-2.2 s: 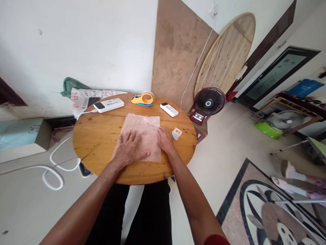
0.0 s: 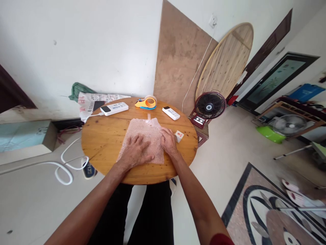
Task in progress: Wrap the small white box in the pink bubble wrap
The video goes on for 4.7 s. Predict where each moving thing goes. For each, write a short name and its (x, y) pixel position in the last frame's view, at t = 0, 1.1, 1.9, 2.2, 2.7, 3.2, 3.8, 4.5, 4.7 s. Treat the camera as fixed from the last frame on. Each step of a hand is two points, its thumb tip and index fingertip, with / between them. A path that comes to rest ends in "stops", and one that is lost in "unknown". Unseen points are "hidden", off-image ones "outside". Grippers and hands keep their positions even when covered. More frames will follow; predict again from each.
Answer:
small white box: (179, 136) (124, 139) (148, 138) (147, 138) (146, 138) (146, 138) (147, 139) (149, 138) (149, 138)
right hand: (164, 136)/(158, 132) (127, 141)/(127, 136) (148, 143)/(149, 132) (149, 143)/(149, 132) (148, 143)/(148, 132) (150, 139)/(152, 130) (150, 140)/(151, 131) (156, 135)/(156, 130) (157, 134)/(156, 129)

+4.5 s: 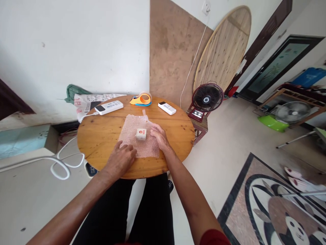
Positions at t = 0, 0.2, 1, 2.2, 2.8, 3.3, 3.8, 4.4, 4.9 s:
pink bubble wrap sheet: (139, 137) (139, 137) (142, 131) (141, 130) (142, 130) (141, 130) (140, 130) (140, 130) (136, 131)
left hand: (133, 154)/(133, 157) (133, 154)/(132, 157) (135, 133)/(136, 134) (141, 130)/(139, 132) (142, 130)/(139, 132) (141, 131)/(139, 132) (142, 132)/(142, 130) (139, 131)/(137, 130) (125, 133)/(117, 133)
right hand: (150, 130)/(150, 125) (152, 130)/(151, 125) (154, 126)/(149, 125) (150, 130)/(151, 131) (151, 130)/(152, 132) (152, 132)/(153, 132) (146, 135)/(143, 134) (142, 136)/(140, 134) (142, 137)/(139, 133)

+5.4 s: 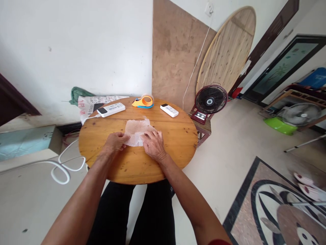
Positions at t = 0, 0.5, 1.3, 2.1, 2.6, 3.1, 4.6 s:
pink bubble wrap sheet: (138, 134) (146, 132) (148, 132) (149, 132) (148, 131) (145, 130) (142, 129)
left hand: (131, 136)/(127, 139) (143, 134)/(141, 137) (144, 138)/(145, 142) (145, 138)/(145, 141) (146, 137)/(146, 140) (144, 139)/(147, 139) (143, 139)/(144, 140)
right hand: (144, 141)/(141, 138) (143, 141)/(142, 137) (155, 136)/(158, 128) (158, 134)/(158, 136) (152, 131)/(152, 133) (147, 131)/(146, 134) (146, 140)/(143, 139)

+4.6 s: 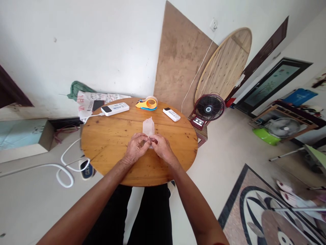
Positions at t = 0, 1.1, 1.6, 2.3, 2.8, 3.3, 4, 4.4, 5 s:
pink bubble wrap sheet: (149, 132) (150, 133) (150, 134) (149, 135) (149, 134) (149, 132) (150, 131) (150, 132) (149, 139)
left hand: (149, 142)/(150, 143) (148, 139)/(147, 142) (149, 139)/(147, 141) (148, 139)/(151, 132) (149, 139)/(152, 136) (149, 139)/(153, 137) (148, 139)/(152, 136) (148, 139)/(146, 130) (151, 140)/(147, 137)
right hand: (152, 143)/(148, 141) (153, 131)/(148, 130) (154, 128)/(148, 123) (151, 131)/(149, 132) (153, 129)/(155, 126) (148, 128)/(149, 130) (151, 125)/(151, 126) (151, 127)/(150, 128) (153, 138)/(150, 137)

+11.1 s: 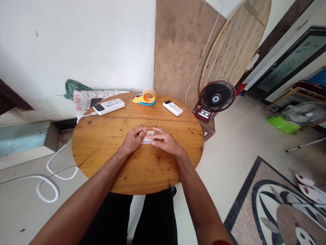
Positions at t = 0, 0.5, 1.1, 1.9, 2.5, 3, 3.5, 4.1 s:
left hand: (148, 131)/(149, 135) (151, 133)/(148, 134) (150, 133)/(149, 126) (151, 134)/(148, 125) (150, 134)/(147, 125) (141, 130)/(142, 125) (144, 131)/(142, 125) (147, 132)/(143, 124)
right hand: (152, 143)/(147, 137) (152, 145)/(148, 141) (153, 140)/(153, 125) (151, 141)/(150, 127) (151, 140)/(147, 132) (150, 141)/(149, 128) (152, 139)/(151, 128) (160, 129)/(161, 124)

